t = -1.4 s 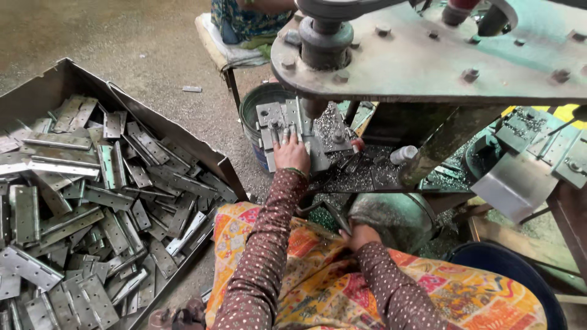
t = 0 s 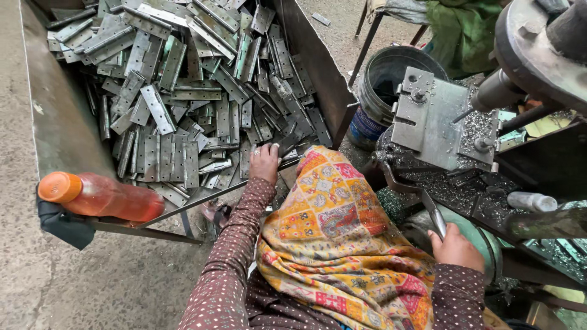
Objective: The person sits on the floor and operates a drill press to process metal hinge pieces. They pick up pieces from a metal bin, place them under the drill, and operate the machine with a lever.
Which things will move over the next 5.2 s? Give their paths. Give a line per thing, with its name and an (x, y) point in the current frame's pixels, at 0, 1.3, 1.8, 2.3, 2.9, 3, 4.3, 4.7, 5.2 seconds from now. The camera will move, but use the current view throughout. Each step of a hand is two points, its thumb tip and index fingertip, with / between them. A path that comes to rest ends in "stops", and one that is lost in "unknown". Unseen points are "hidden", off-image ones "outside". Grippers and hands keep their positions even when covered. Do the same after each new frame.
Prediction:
metal drill press lever: (433, 213) (423, 213) (426, 216) (427, 219) (426, 221) (427, 221) (425, 220) (416, 229) (421, 227)
steel hinge: hidden (273, 164) (276, 154) (411, 130) (428, 144) (432, 140) (424, 132) (425, 130) (425, 122)
left hand: (278, 156)/(275, 144) (267, 180)/(271, 165) (273, 162)/(273, 154) (408, 147)/(411, 130) (434, 168)/(423, 157) (432, 166)/(421, 157) (418, 157)/(414, 150) stops
right hand: (430, 232)/(448, 234) (423, 233)/(439, 231) (426, 236)/(442, 236) (426, 240)/(444, 240) (427, 248)/(443, 245) (426, 246)/(441, 244) (424, 239)/(438, 239) (414, 247)/(424, 245) (419, 245)/(432, 246)

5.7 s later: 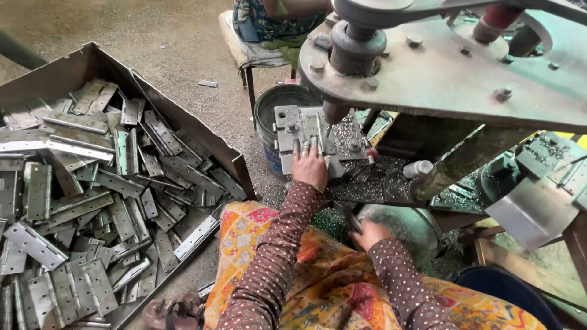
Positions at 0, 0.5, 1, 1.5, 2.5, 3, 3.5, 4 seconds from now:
steel hinge: (316, 131) (315, 127) (312, 120) (318, 144) (310, 160) (322, 152) (325, 149) (324, 147)
left hand: (320, 160)/(318, 157) (319, 159)/(316, 155) (311, 149)/(309, 149) (326, 175)/(320, 173) (323, 178)/(305, 161) (332, 160)/(319, 145) (326, 170)/(320, 159) (325, 167)/(321, 155)
right hand: (352, 231)/(363, 229) (346, 238)/(355, 234) (348, 238)/(358, 233) (364, 204)/(373, 210) (364, 205)/(373, 208) (348, 232)/(363, 220) (353, 229)/(362, 224) (355, 230)/(364, 224)

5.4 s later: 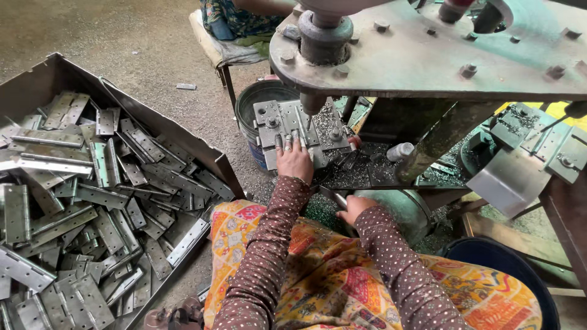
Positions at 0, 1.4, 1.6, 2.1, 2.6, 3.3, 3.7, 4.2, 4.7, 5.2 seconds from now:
metal drill press lever: (336, 199) (332, 201) (333, 203) (325, 192) (322, 191) (333, 204) (332, 203) (336, 209) (341, 205) (339, 217)
steel hinge: (299, 126) (287, 115) (286, 105) hidden hidden hidden hidden hidden hidden hidden
shiny steel hinge: (188, 242) (188, 242) (188, 242) (185, 223) (183, 209) (252, 139) (299, 150) (300, 145) (303, 145) (302, 135)
left hand: (304, 154)/(301, 147) (298, 143)/(291, 143) (286, 137)/(282, 125) (190, 190)/(180, 183) (172, 224)/(174, 210) (251, 160)/(248, 145) (299, 174)/(292, 157) (306, 169)/(300, 158) (309, 165)/(304, 155) (307, 158)/(304, 153)
right hand: (340, 216)/(351, 209) (342, 209)/(349, 203) (344, 204)/(347, 198) (337, 198)/(340, 194) (335, 197)/(339, 194) (346, 212)/(348, 205) (342, 217)/(349, 208) (345, 228)/(352, 225) (345, 221)/(358, 217) (343, 230)/(351, 223)

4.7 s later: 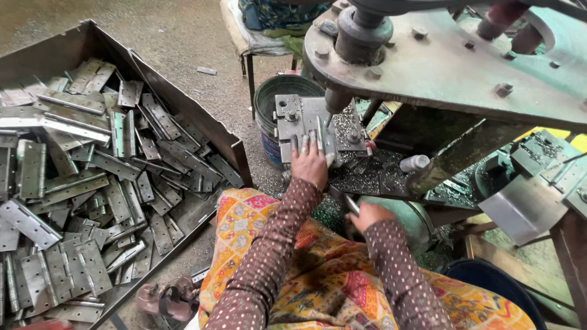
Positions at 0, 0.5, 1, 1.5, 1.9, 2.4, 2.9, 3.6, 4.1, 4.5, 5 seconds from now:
metal drill press lever: (347, 203) (343, 215) (344, 217) (342, 200) (338, 212) (341, 194) (338, 194) (352, 184) (351, 195) (348, 207) (349, 199)
shiny steel hinge: (318, 138) (318, 128) (318, 117) (308, 112) (305, 107) (320, 158) (298, 125) (315, 123) (321, 133) stops
left hand: (321, 159)/(317, 148) (320, 152)/(317, 146) (321, 142)/(319, 138) (308, 139)/(307, 141) (307, 133)/(303, 138) (316, 174)/(316, 160) (305, 132)/(302, 126) (324, 151)/(314, 131) (324, 155)/(317, 141) stops
right hand: (349, 219)/(361, 217) (345, 228)/(353, 222) (347, 227)/(356, 225) (346, 219)/(356, 217) (337, 222)/(351, 223) (349, 197)/(360, 188) (347, 196)/(358, 188) (352, 191)/(368, 186) (351, 213)/(366, 213) (350, 221)/(361, 220) (352, 219)/(365, 218)

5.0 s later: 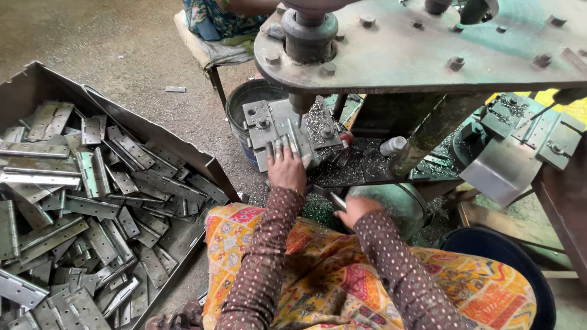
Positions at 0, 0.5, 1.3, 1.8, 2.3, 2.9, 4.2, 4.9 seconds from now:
metal drill press lever: (333, 199) (333, 213) (330, 204) (326, 206) (329, 215) (345, 212) (327, 204) (321, 203)
shiny steel hinge: (292, 139) (292, 137) (281, 128) (280, 117) (278, 113) (275, 121) stops
tarnished steel hinge: hidden hidden hidden hidden hidden hidden (162, 213) (288, 156)
left hand: (295, 161)/(291, 151) (301, 163)/(294, 155) (288, 158)/(286, 149) (286, 143)/(283, 142) (284, 143)/(279, 144) (181, 240)/(173, 236) (155, 226)/(140, 217) (296, 176)/(284, 164)
right hand: (339, 218)/(351, 214) (339, 230)/(347, 223) (338, 222)/(347, 217) (334, 221)/(342, 215) (333, 225)/(344, 223) (348, 223)/(360, 215) (332, 216)/(344, 211) (324, 214)/(336, 207)

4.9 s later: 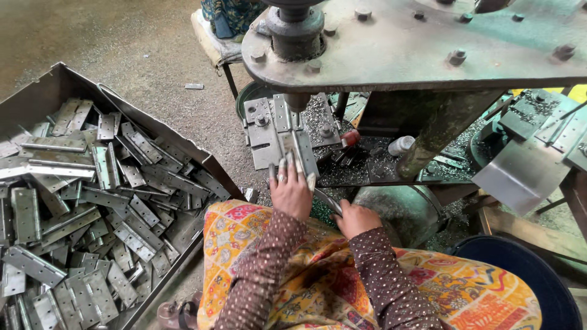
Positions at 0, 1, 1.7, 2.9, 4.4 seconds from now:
metal drill press lever: (330, 204) (334, 213) (334, 215) (336, 224) (329, 206)
tarnished steel hinge: (299, 154) (296, 145) (294, 138) (288, 121) (281, 152)
left hand: (306, 175)/(295, 162) (300, 168)/(293, 158) (300, 165)/(296, 154) (291, 151)/(290, 149) (286, 170)/(273, 156)
right hand: (333, 216)/(346, 209) (339, 229)/(348, 223) (339, 233)/(349, 226) (340, 237)/(351, 236) (335, 220)/(346, 211)

